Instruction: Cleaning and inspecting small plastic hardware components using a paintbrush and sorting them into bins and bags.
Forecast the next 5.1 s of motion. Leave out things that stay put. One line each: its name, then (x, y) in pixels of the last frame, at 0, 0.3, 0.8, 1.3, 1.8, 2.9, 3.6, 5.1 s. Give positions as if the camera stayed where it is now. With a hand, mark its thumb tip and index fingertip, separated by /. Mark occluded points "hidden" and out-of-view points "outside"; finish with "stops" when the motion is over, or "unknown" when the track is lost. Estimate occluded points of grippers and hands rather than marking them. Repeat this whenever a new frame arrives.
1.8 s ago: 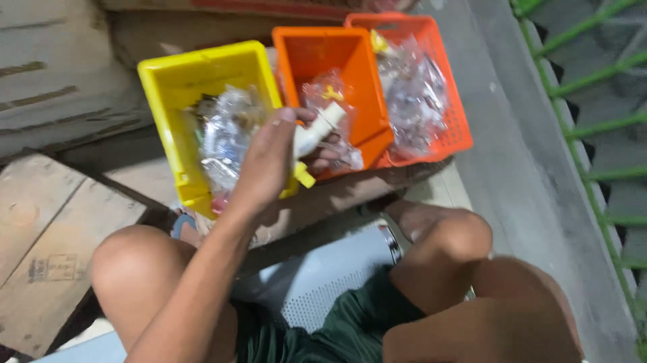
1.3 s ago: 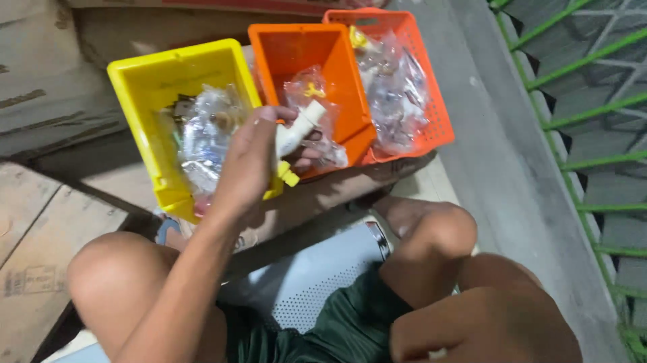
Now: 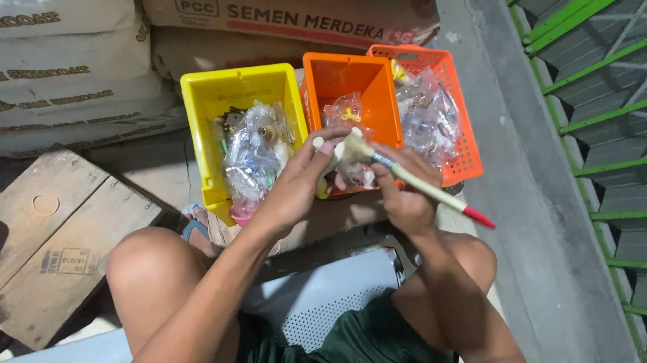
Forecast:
white plastic faucet with yellow nozzle: (335, 154) (340, 157) (333, 159) (327, 161) (334, 165) (317, 161) (316, 152) (312, 137)
paintbrush with red-tipped handle: (412, 179) (424, 180) (420, 180) (427, 186) (426, 191) (381, 202) (391, 190) (415, 159)
left hand: (322, 141)/(345, 127) (330, 144)/(353, 129) (339, 151)/(362, 139) (344, 148)/(355, 140) (315, 135)/(338, 160) (302, 126)/(338, 144) (305, 120)/(324, 146) (307, 127)/(310, 128)
right hand: (366, 170)/(365, 151) (376, 167)/(377, 152) (383, 167)/(374, 153) (399, 162)/(393, 144) (394, 175)/(383, 156) (346, 199)/(333, 188) (357, 188)/(345, 175) (377, 177)/(363, 190)

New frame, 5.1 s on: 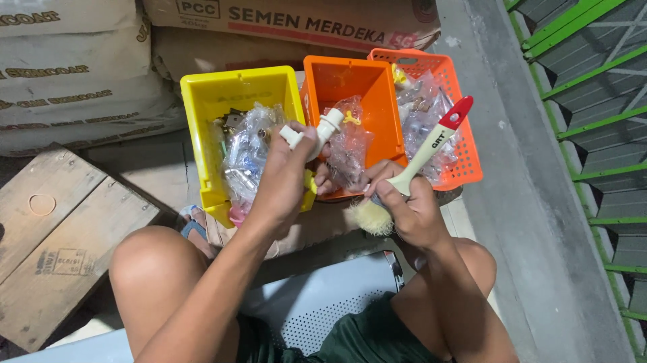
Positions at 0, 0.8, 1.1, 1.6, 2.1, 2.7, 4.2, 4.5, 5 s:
white plastic faucet with yellow nozzle: (313, 140) (346, 168) (375, 147) (354, 153) (348, 141) (351, 142) (363, 169) (360, 163) (375, 168)
paintbrush with red-tipped handle: (417, 164) (417, 144) (432, 153) (384, 192) (437, 153) (432, 173) (398, 159) (354, 165) (353, 164)
left hand: (309, 130)/(311, 131) (348, 170)/(349, 145) (351, 164)/(349, 139) (349, 161)/(360, 168) (333, 154)/(352, 154) (341, 165)/(353, 142) (363, 179)/(373, 183) (370, 174)/(367, 192) (365, 176)/(368, 179)
right hand: (378, 182)/(364, 194) (373, 174)/(374, 154) (376, 175)/(399, 158) (360, 194)/(357, 173) (408, 156)/(386, 148) (393, 152)/(393, 132) (365, 191)/(361, 188) (355, 211)/(345, 196) (393, 167)/(378, 164)

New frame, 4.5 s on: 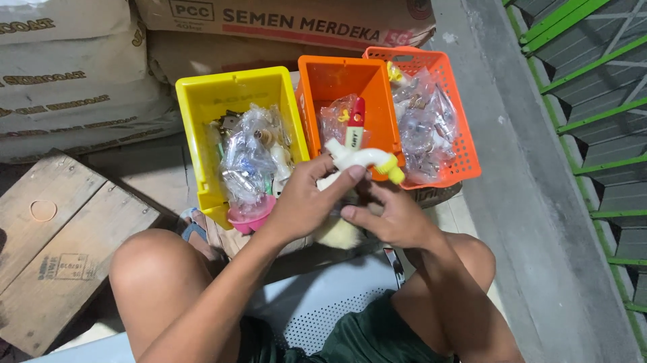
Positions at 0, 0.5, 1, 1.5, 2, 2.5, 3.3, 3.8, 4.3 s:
white plastic faucet with yellow nozzle: (356, 161) (371, 166) (352, 171) (402, 152) (348, 164) (352, 162) (426, 172) (411, 262) (401, 326)
paintbrush with red-tipped handle: (350, 163) (348, 162) (296, 118) (231, 92) (234, 75) (317, 120) (338, 143) (347, 153) (347, 153)
clear plastic bag with yellow tap handle: (339, 119) (339, 119) (339, 119) (339, 119) (339, 119) (343, 128) (401, 154) (393, 226) (331, 321)
left hand: (366, 172)/(364, 189) (361, 174)/(364, 177) (317, 135)/(296, 88) (266, 103)/(260, 84) (270, 90)/(262, 65) (337, 133)/(351, 115) (335, 177)/(366, 135) (379, 259)/(381, 221) (316, 300)/(324, 310)
right hand: (353, 209)/(342, 195) (389, 165)/(375, 162) (368, 172)/(352, 158) (424, 139)/(412, 136) (338, 163)/(350, 125) (347, 165)/(349, 157) (426, 143)/(426, 146) (388, 255)/(391, 245) (414, 326)/(424, 280)

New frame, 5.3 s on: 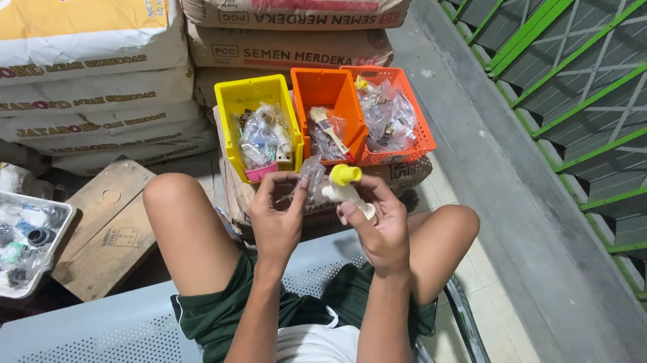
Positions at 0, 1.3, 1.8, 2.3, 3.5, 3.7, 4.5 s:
white plastic faucet with yellow nozzle: (346, 193) (341, 207) (340, 194) (341, 183) (328, 194) (338, 191) (317, 191)
clear plastic bag with yellow tap handle: (312, 184) (311, 189) (324, 167) (315, 169) (316, 199) (320, 198) (313, 200)
left hand: (303, 180)/(298, 176) (319, 197)/(328, 186) (309, 188)/(308, 178) (313, 188)/(315, 184) (312, 187)/(313, 182) (318, 188)/(319, 184) (302, 182)/(304, 179)
right hand: (346, 205)/(350, 179) (349, 197)/(343, 193) (358, 185)/(347, 184) (358, 179)/(352, 176) (335, 180)/(333, 185) (325, 182)/(328, 174) (325, 200)/(322, 183)

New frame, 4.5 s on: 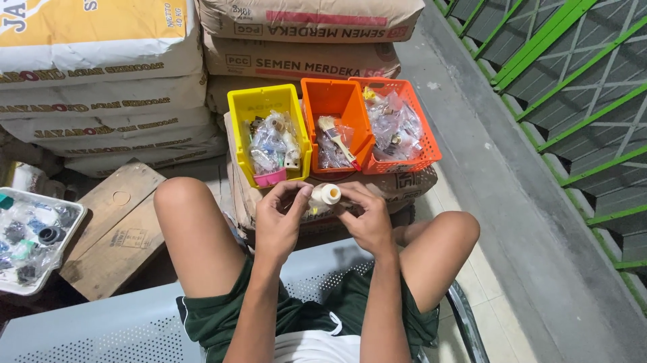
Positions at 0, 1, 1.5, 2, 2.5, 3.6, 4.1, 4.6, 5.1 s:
white plastic faucet with yellow nozzle: (323, 197) (315, 196) (321, 194) (314, 200) (322, 192) (311, 208) (317, 223) (305, 216) (335, 217)
clear plastic bag with yellow tap handle: (319, 205) (313, 204) (320, 201) (313, 207) (321, 196) (322, 199) (326, 208) (324, 196) (344, 206)
left hand: (309, 186)/(311, 185) (297, 185)/(302, 182) (301, 186)/(302, 180) (305, 189)/(309, 185) (297, 186)/(300, 182) (321, 219)/(319, 201) (328, 228)/(327, 208) (321, 214)/(316, 215) (344, 227)/(341, 193)
right hand: (331, 205)/(328, 189) (330, 192)/(324, 190) (342, 188)/(336, 186) (324, 198)/(324, 186) (343, 188)/(338, 180) (360, 190)/(352, 188) (337, 214)/(340, 209) (349, 219)/(358, 176) (344, 199)/(324, 187)

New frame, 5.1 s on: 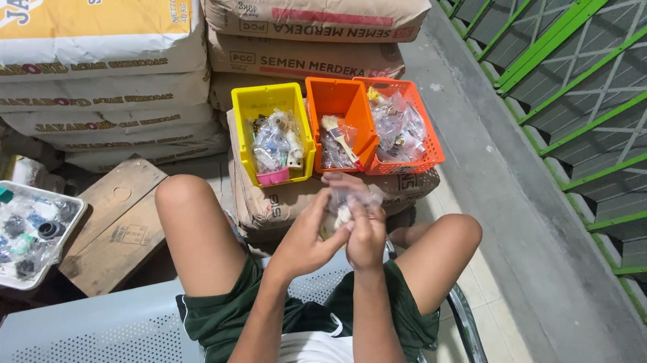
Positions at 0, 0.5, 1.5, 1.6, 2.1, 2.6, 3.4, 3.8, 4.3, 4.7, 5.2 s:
white plastic faucet with yellow nozzle: (340, 217) (330, 222) (331, 222) (337, 227) (332, 212) (342, 102) (342, 115) (354, 121) (391, 131) stops
clear plastic bag with yellow tap handle: (349, 207) (343, 215) (336, 223) (340, 227) (334, 213) (344, 103) (343, 117) (354, 123) (391, 128) stops
left hand: (348, 227)/(347, 193) (345, 220)/(342, 203) (346, 228)/(346, 204) (351, 233)/(351, 208) (344, 217)/(341, 195) (350, 112)/(348, 96) (353, 123)/(351, 110) (356, 125)/(349, 102) unknown
right hand: (349, 199)/(330, 187) (365, 198)/(351, 212) (363, 208)/(349, 210) (362, 207)/(350, 211) (358, 201)/(345, 199) (359, 90)/(364, 81) (364, 100)/(359, 109) (375, 127)/(376, 120) (391, 143)/(395, 131) (391, 135)/(393, 124) (403, 118)/(406, 111)

